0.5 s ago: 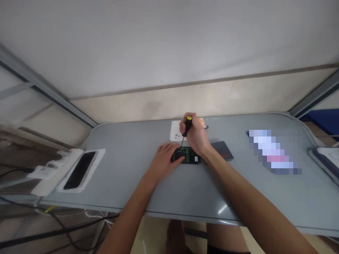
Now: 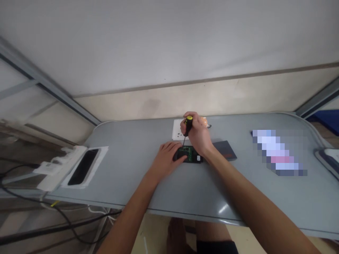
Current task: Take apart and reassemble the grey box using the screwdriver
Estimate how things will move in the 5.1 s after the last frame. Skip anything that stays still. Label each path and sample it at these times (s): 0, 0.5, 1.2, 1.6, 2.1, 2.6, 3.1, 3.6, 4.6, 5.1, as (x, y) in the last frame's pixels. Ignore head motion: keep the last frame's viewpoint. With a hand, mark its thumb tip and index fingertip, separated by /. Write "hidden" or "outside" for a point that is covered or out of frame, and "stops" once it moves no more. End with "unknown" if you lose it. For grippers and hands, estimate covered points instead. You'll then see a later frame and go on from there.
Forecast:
left hand: (185, 157)/(184, 148) (185, 157)/(184, 149) (187, 164)/(184, 148) stops
right hand: (193, 112)/(187, 118) (194, 112)/(186, 118) (193, 113)/(191, 119) (195, 111)/(186, 120) (193, 112)/(187, 120) (190, 115)/(190, 120) (184, 120)/(185, 122) (187, 117)/(188, 121) stops

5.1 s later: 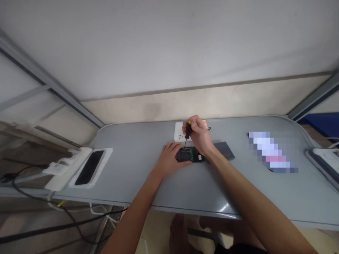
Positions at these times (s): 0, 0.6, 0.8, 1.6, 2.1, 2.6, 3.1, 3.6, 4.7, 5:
right hand: (191, 118)/(191, 124) (191, 119)/(187, 126) (192, 119)/(189, 126) (190, 119)/(188, 124) (191, 118)/(190, 124) (191, 117)/(193, 123) (192, 118)/(191, 124) (195, 116)/(193, 122) (194, 114)/(185, 124) (192, 116)/(184, 126)

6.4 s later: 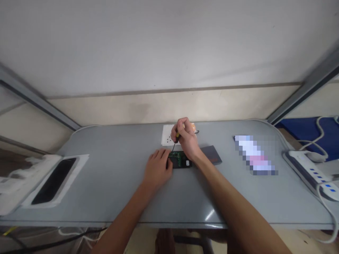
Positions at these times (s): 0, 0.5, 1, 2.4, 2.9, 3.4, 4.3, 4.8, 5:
right hand: (179, 122)/(179, 128) (177, 123)/(180, 128) (177, 123)/(177, 128) (178, 122)/(180, 128) (177, 123)/(176, 126) (181, 122)/(178, 132) (178, 124)/(175, 127) (176, 124)/(175, 126) (175, 124)/(171, 128)

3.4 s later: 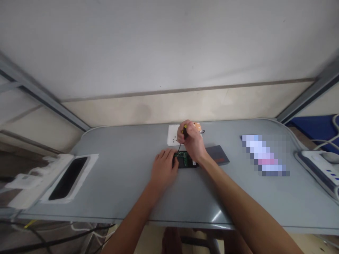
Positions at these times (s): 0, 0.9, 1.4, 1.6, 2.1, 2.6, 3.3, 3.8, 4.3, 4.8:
right hand: (188, 121)/(184, 131) (185, 123)/(181, 126) (183, 122)/(182, 125) (182, 123)/(177, 127) (186, 120)/(179, 127) (186, 119)/(179, 127) (181, 123)/(183, 127) stops

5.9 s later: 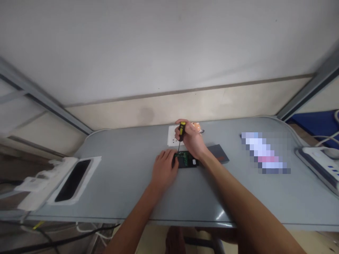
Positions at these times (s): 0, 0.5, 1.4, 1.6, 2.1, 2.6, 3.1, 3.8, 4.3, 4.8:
right hand: (186, 120)/(179, 124) (185, 122)/(181, 132) stops

